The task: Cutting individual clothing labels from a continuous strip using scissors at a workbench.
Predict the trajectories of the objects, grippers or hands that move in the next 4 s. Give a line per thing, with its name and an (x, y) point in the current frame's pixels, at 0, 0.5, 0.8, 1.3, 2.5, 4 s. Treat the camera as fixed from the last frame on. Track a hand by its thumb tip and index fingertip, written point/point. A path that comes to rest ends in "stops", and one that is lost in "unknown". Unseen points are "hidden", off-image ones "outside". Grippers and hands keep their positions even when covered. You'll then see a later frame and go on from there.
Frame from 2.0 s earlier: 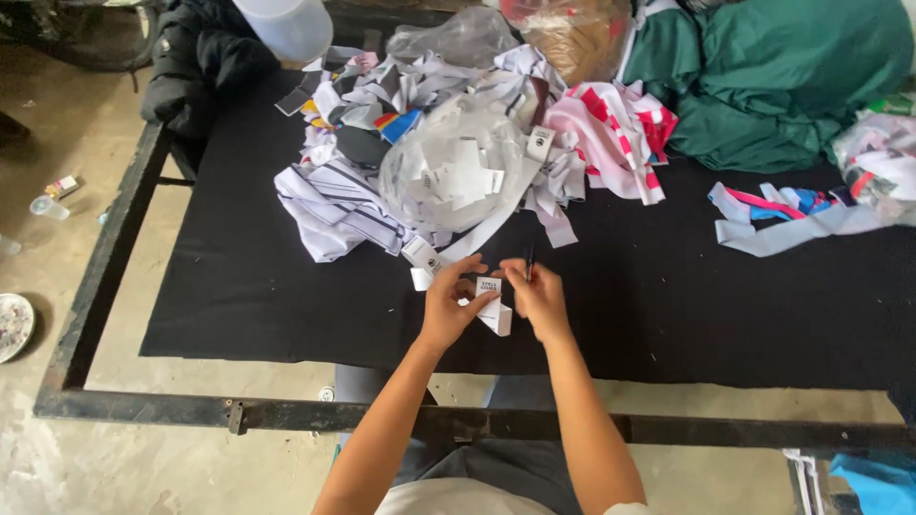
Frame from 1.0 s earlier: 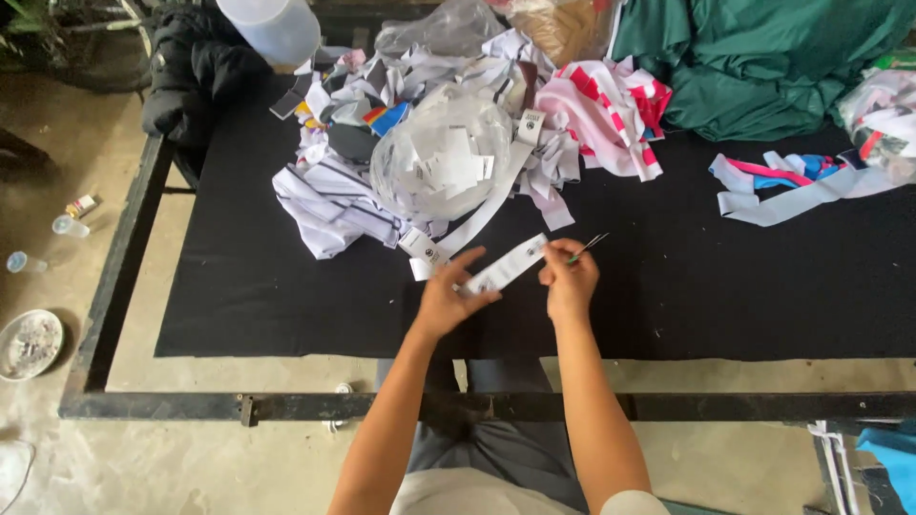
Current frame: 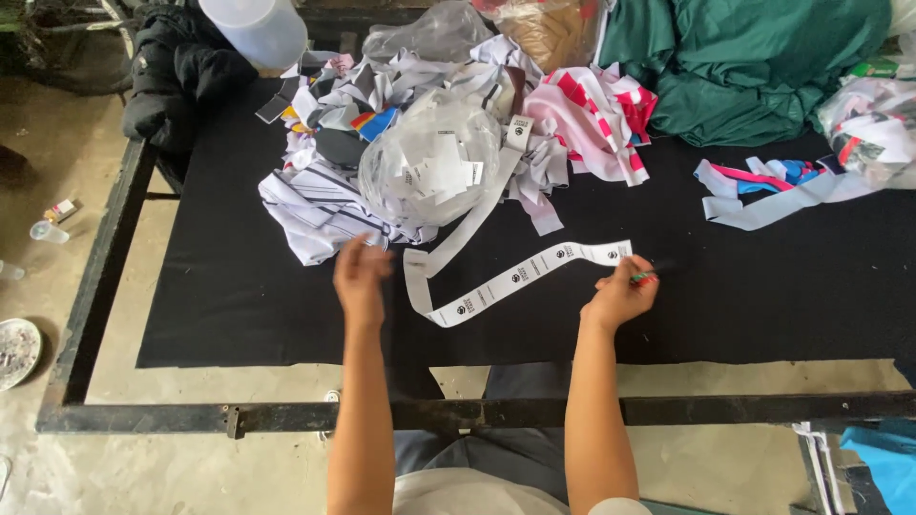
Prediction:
white printed label strip: (458, 309) (445, 310) (446, 287) (472, 287) (454, 273) (444, 268)
small thread-snip scissors: (650, 273) (514, 282) (494, 286) (540, 269) (486, 302) (435, 335)
left hand: (378, 251)/(367, 233) (414, 264)/(407, 263) (446, 264)/(438, 279) (485, 301)/(469, 303) (457, 264)/(459, 265) (367, 256)/(403, 239)
right hand: (625, 260)/(632, 259) (513, 262)/(510, 255) (471, 286)/(465, 277) (508, 266)/(495, 245) (461, 305)/(446, 291) (432, 326)/(411, 291)

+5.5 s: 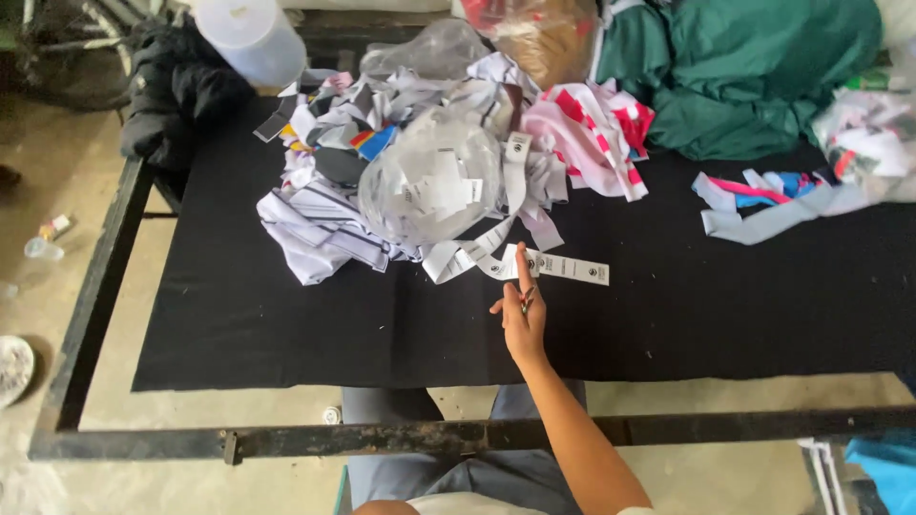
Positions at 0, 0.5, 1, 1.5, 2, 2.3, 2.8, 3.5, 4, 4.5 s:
white printed label strip: (490, 260) (489, 260) (484, 260) (495, 263) (479, 276) (471, 272) (480, 293) (460, 289) (466, 287) (493, 288)
small thread-snip scissors: (525, 300) (524, 301) (521, 301) (520, 306) (523, 299) (595, 291) (554, 293) (511, 304) (575, 277) (625, 285)
right hand: (514, 286)/(526, 249) (511, 286)/(521, 249) (507, 292)/(516, 255) (493, 297)/(494, 260) (493, 299)/(485, 263) (569, 277)/(576, 246) (517, 284)/(520, 265) (482, 305)/(484, 297) (533, 277)/(541, 273) (616, 272)/(614, 261)

